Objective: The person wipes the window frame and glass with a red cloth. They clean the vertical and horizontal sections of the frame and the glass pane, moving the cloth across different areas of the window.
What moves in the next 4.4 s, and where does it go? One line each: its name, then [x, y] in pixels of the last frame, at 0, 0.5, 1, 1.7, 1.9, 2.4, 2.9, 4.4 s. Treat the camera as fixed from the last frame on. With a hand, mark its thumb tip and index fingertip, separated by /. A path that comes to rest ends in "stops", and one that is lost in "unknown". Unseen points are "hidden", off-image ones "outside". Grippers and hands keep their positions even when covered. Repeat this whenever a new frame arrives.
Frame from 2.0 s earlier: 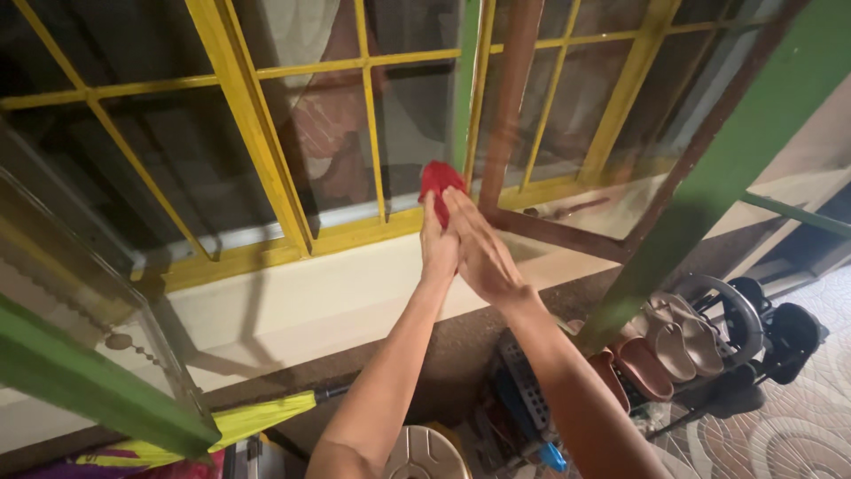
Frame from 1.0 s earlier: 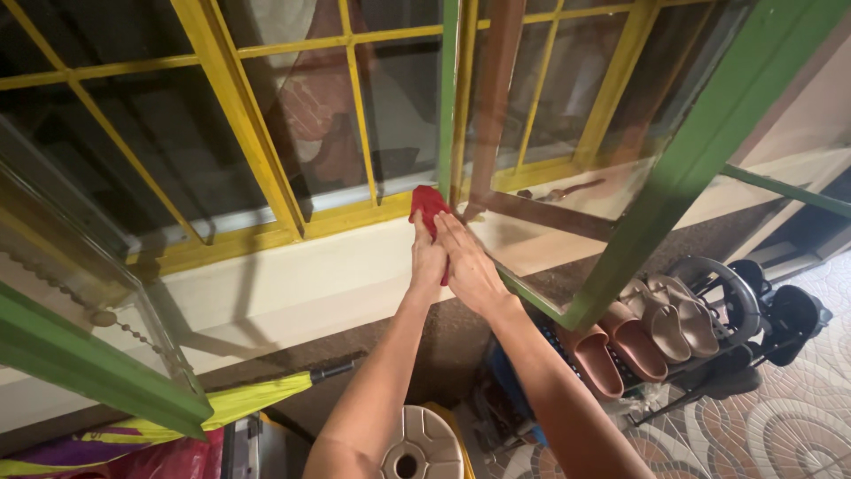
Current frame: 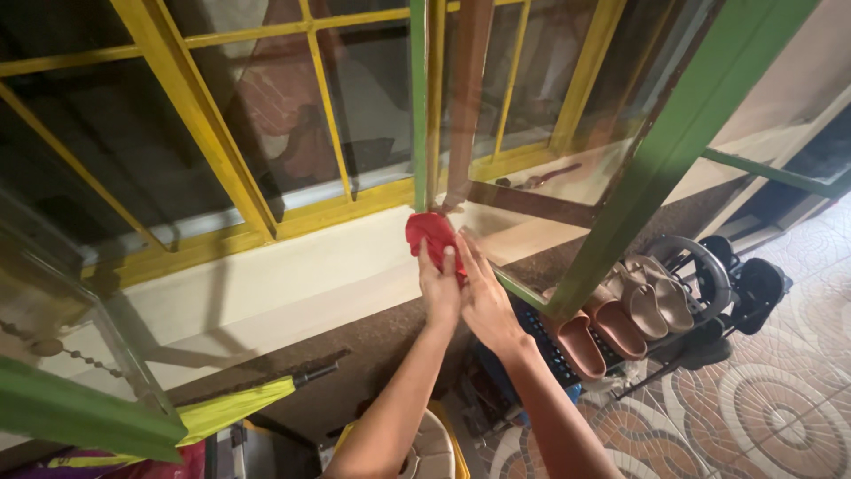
red cloth: [432, 239] [449, 252] [471, 274] [503, 284] [514, 281] [495, 228] [513, 221] [561, 181]
left hand: [448, 249]/[423, 236] [467, 269]/[445, 252] [484, 286]/[471, 270] [514, 318]/[510, 296] [519, 314]/[518, 294] [517, 256]/[504, 240] [528, 256]/[524, 237] [579, 226]/[577, 206]
right hand: [472, 290]/[459, 236] [483, 298]/[473, 246] [509, 302]/[498, 259] [544, 309]/[530, 284] [574, 299]/[582, 274] [570, 264]/[591, 228] [563, 262]/[585, 227] [595, 224]/[642, 187]

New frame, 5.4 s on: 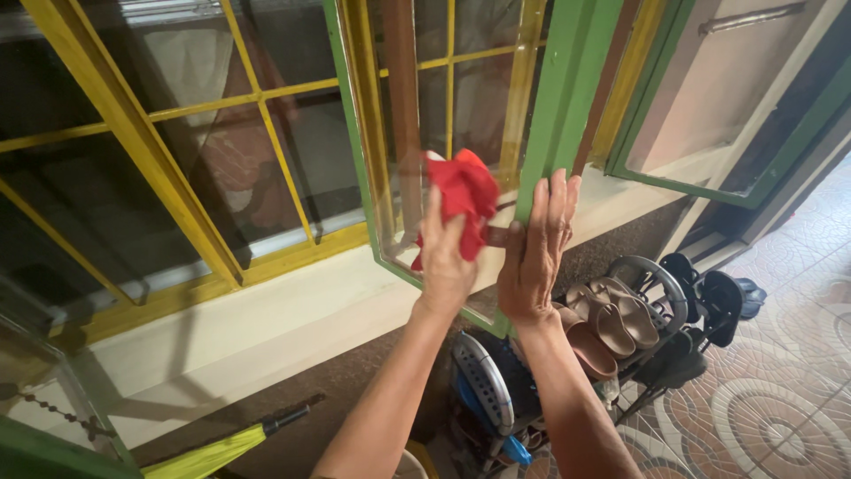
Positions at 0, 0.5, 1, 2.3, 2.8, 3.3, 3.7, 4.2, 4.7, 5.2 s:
red cloth: [460, 200] [468, 199] [458, 172] [487, 114] [499, 42] [497, 61] [491, 35] [498, 121] [518, 123] [511, 160]
left hand: [480, 228]/[469, 211] [490, 223]/[478, 207] [495, 195]/[474, 178] [527, 143]/[510, 126] [521, 67]/[523, 26] [519, 101]/[517, 71] [498, 61]/outside [524, 164]/[521, 132] [529, 167]/[537, 135] [524, 203]/[532, 172]
right hand: [520, 223]/[542, 182] [518, 221]/[541, 182] [521, 221]/[543, 182] [521, 223]/[542, 184] [520, 223]/[542, 185] [519, 222]/[548, 180] [526, 198]/[546, 150] [540, 204]/[579, 160] [537, 208]/[591, 158] [565, 209]/[572, 169]

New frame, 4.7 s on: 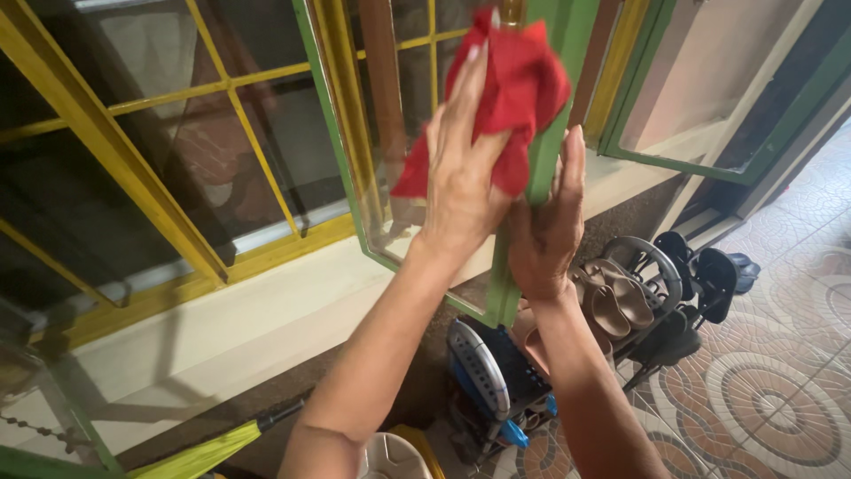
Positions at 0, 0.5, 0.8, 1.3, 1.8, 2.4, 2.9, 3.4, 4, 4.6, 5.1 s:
red cloth: [499, 104] [493, 144] [487, 196] [472, 260] [455, 282] [413, 261] [384, 245] [400, 237] [429, 226] [450, 193] [450, 178]
left hand: [512, 151]/[520, 117] [508, 190]/[516, 157] [509, 230]/[507, 197] [495, 280]/[486, 252] [477, 301]/[467, 285] [436, 274]/[416, 262] [400, 249]/[379, 241] [423, 246]/[404, 236] [460, 243]/[441, 227] [478, 224]/[469, 199] [484, 205]/[468, 179]
right hand: [523, 194]/[578, 139] [552, 196]/[558, 152] [566, 201]/[574, 145] [544, 222]/[556, 166] [508, 271]/[534, 226] [494, 285]/[517, 249] [479, 283]/[489, 251] [472, 274]/[481, 242] [477, 277]/[483, 243] [492, 252]/[492, 206] [495, 238]/[499, 188]

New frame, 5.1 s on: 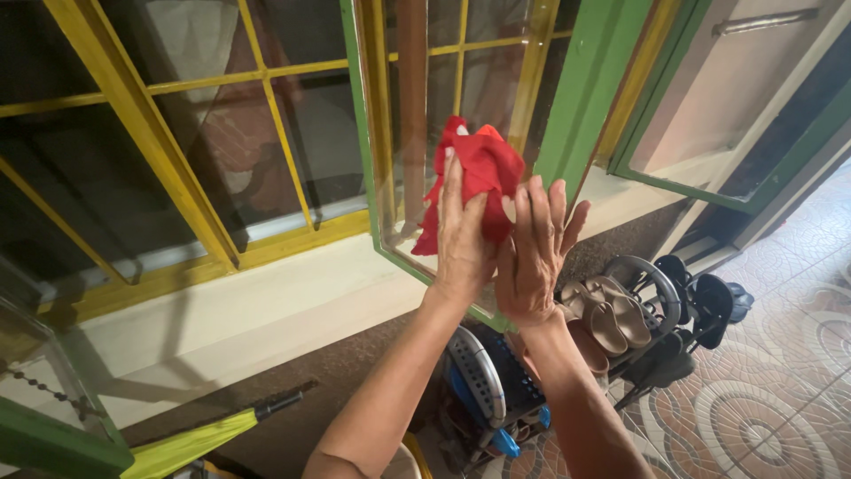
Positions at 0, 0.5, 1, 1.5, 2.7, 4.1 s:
red cloth: [475, 180] [471, 173] [437, 166] [403, 148] [379, 123] [433, 83]
left hand: [504, 209]/[493, 181] [490, 201]/[487, 172] [459, 193]/[445, 160] [430, 173]/[415, 148] [409, 148]/[386, 117] [465, 130]/[450, 85]
right hand: [513, 241]/[522, 192] [493, 232]/[507, 185] [466, 222]/[464, 181] [425, 211]/[434, 168] [388, 182]/[390, 135] [453, 166]/[466, 106]

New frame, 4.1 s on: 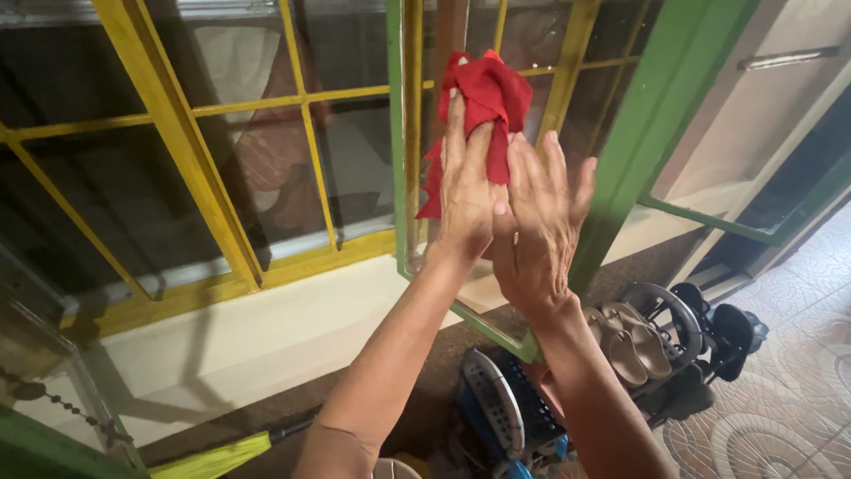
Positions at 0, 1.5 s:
red cloth: [477, 117] [573, 51]
left hand: [508, 163]/[494, 119] [611, 126]/[609, 75]
right hand: [503, 202]/[518, 144] [575, 156]/[610, 82]

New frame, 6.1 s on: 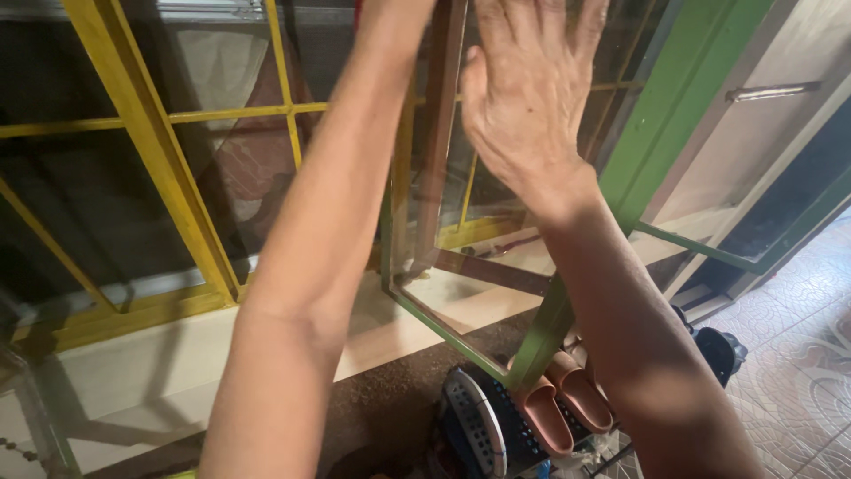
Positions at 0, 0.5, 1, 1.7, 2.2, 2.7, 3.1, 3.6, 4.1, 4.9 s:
red cloth: hidden hidden [397, 65] [387, 110] [374, 130] [376, 171] [376, 198] [375, 235] [376, 271] [407, 250]
right hand: [487, 61]/outside [453, 73]/outside [438, 121]/[425, 55] [425, 182]/[420, 121] [425, 205]/[420, 151] [425, 217]/[418, 166] [421, 239]/[408, 192] [416, 279]/[403, 233] [415, 319]/[400, 277] [486, 347]/[479, 319]

